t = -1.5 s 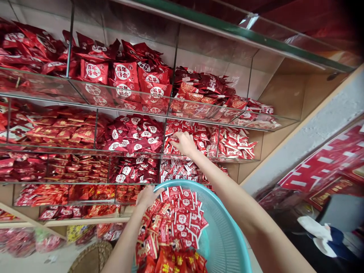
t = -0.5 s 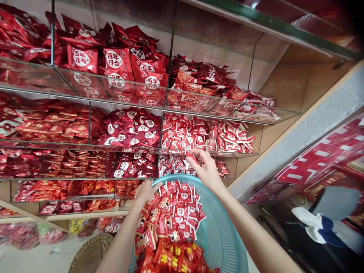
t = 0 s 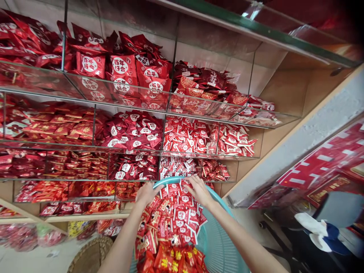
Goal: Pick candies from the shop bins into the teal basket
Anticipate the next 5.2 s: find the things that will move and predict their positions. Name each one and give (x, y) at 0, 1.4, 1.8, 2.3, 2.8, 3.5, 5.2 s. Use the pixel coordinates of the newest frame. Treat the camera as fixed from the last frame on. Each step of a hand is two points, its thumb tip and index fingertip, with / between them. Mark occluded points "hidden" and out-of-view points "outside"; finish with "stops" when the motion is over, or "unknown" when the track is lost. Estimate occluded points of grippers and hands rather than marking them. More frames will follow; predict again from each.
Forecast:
small red and white candy packet: hidden (205, 140) (195, 205) (191, 222) hidden hidden hidden
small red and white candy packet: hidden hidden hidden hidden hidden (177, 139) (180, 205)
right hand: (185, 186)/(183, 181) (202, 140)/(201, 143) (190, 208)/(194, 215) (189, 233)/(192, 229) (191, 202)/(196, 203) (176, 143)/(177, 141) (182, 207)/(179, 210)

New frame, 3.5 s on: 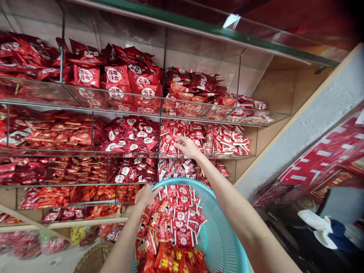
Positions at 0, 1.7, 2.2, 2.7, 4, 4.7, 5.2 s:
small red and white candy packet: (173, 142) (179, 206) hidden hidden hidden hidden hidden
small red and white candy packet: hidden hidden hidden (175, 144) (182, 215) (177, 217) (177, 216)
right hand: (173, 145)/(174, 144) (181, 208)/(178, 211) (171, 144)/(174, 149) (171, 147)/(173, 151) (181, 208)/(186, 209) (180, 209)/(187, 208) (167, 147)/(173, 152)

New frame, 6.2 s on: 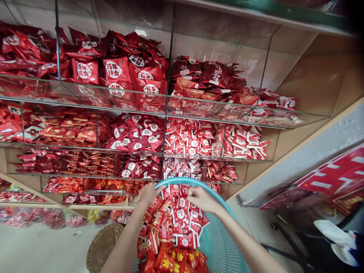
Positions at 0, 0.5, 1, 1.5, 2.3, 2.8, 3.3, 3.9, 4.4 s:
small red and white candy packet: (186, 192) (180, 197) (181, 200) hidden hidden hidden hidden hidden hidden
small red and white candy packet: hidden hidden hidden hidden hidden (170, 137) (191, 158) (188, 192) (190, 196)
right hand: (188, 199)/(193, 200) (181, 200)/(184, 200) (189, 197)/(191, 199) (176, 207)/(171, 204) (177, 144)/(172, 145) (177, 144)/(171, 142) (189, 161)/(186, 155) (186, 194)/(187, 194) (183, 198)/(186, 196)

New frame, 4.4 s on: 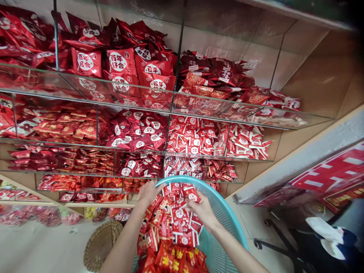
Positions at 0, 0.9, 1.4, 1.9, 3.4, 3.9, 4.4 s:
small red and white candy packet: (192, 196) (186, 202) hidden hidden hidden hidden hidden
small red and white candy packet: hidden hidden hidden hidden (183, 181) (182, 191) (189, 187)
right hand: (185, 197)/(187, 195) (179, 206)/(181, 204) (184, 193)/(185, 192) (175, 201)/(177, 197) (191, 180)/(190, 183) (188, 188)/(189, 192) (196, 185)/(196, 188)

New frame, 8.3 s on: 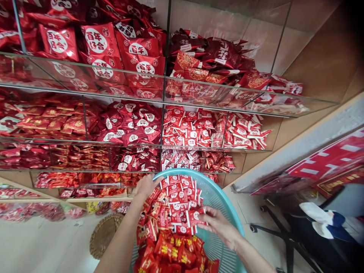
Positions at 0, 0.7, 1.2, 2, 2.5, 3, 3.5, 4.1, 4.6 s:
teal plastic basket: (189, 227) (189, 227) (190, 225) (190, 223) (191, 217) (190, 220) (190, 222) stops
small red and white candy packet: (197, 215) (191, 214) (188, 215) hidden hidden hidden hidden hidden hidden
small red and white candy packet: hidden hidden hidden hidden (186, 126) (189, 128) (185, 176) (181, 192) hidden
right hand: (197, 215)/(198, 214) (191, 212)/(198, 217) (188, 214)/(195, 217) (202, 138)/(199, 137) (183, 130)/(184, 124) (184, 133)/(187, 126) (183, 183)/(188, 178) (177, 196)/(181, 201) unknown

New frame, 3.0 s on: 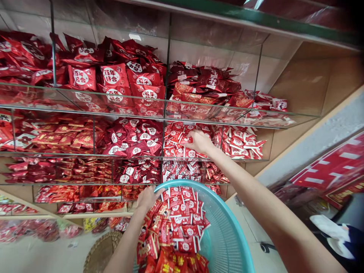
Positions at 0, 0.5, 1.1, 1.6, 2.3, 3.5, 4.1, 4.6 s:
small red and white candy packet: (188, 140) (186, 187) (182, 204) hidden hidden hidden hidden hidden
small red and white candy packet: hidden hidden hidden hidden hidden (189, 188) (200, 212) (201, 209)
right hand: (184, 145)/(187, 138) (184, 194)/(189, 190) (178, 208)/(183, 213) unknown

